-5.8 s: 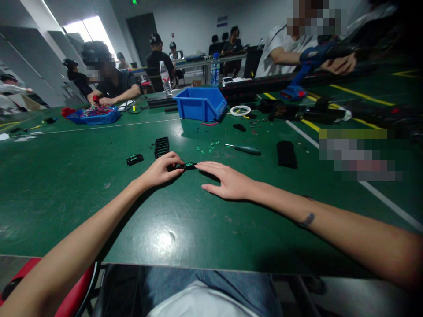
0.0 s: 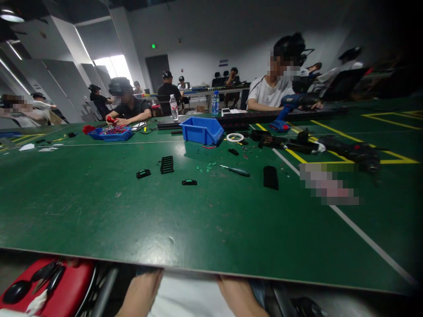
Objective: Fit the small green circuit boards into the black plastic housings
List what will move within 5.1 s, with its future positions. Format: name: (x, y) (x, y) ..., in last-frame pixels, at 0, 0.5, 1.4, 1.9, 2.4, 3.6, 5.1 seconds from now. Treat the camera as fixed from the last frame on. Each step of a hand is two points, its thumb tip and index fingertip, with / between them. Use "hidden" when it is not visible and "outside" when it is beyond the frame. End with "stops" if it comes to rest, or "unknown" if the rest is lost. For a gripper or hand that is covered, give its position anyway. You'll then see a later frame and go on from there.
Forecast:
left hand: (161, 275)/(160, 278) (176, 275)/(180, 272) (193, 188)/(188, 181) (189, 185)/(188, 183) (189, 184)/(188, 182) (187, 182)/(190, 178) (187, 183)/(190, 179)
right hand: (209, 277)/(198, 270) (221, 288)/(208, 267) (200, 187)/(197, 180) (204, 186)/(198, 181) (204, 189)/(197, 184) (205, 187)/(204, 190) (206, 180)/(202, 174)

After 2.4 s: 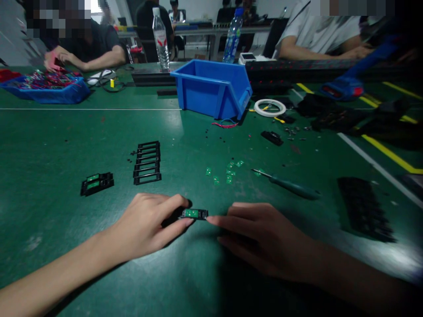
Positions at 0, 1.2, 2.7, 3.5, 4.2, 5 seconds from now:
black plastic housing with green circuit board: (193, 214) (196, 205) stops
left hand: (189, 221)/(187, 211) (184, 214)/(191, 200) (185, 215)/(191, 201) (186, 215)/(191, 203) (182, 216)/(184, 213) (181, 215)/(187, 210)
right hand: (225, 239)/(208, 224) (226, 233)/(223, 235) (229, 212)/(217, 196) (225, 237)/(206, 220) (228, 230)/(212, 219) (225, 236)/(210, 222)

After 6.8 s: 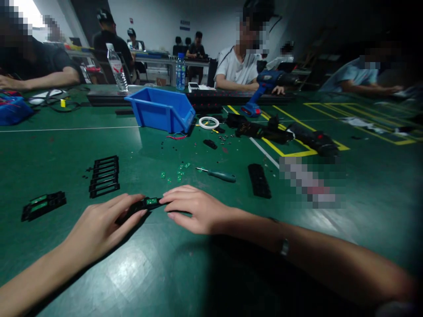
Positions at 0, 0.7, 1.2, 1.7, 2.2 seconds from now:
black plastic housing with green circuit board: (151, 203) (142, 211) (55, 225) (36, 214) hidden
left hand: (142, 218)/(145, 201) (138, 216)/(141, 206) (53, 232)/(56, 224) (33, 227)/(30, 220) unknown
right hand: (172, 217)/(164, 215) (169, 231)/(155, 227) (171, 226)/(158, 225) (174, 226)/(162, 224) (175, 228)/(164, 226)

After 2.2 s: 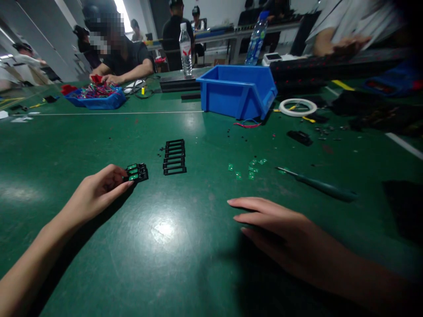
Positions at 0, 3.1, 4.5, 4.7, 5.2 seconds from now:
right hand: (250, 236)/(235, 227) (250, 205)/(242, 191) (259, 203)/(248, 186) (259, 203)/(248, 185) (258, 203)/(250, 180)

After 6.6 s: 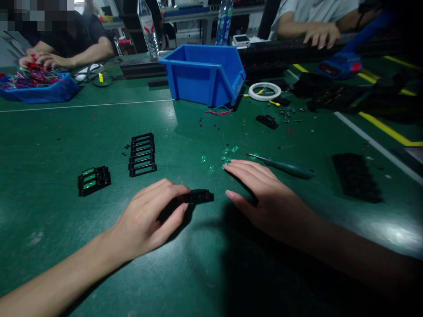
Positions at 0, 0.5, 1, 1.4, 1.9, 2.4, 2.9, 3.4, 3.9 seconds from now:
empty black plastic housing: (197, 196) (197, 197) (197, 196) (197, 196) (197, 197) (196, 196) (191, 194) (186, 199) (185, 198)

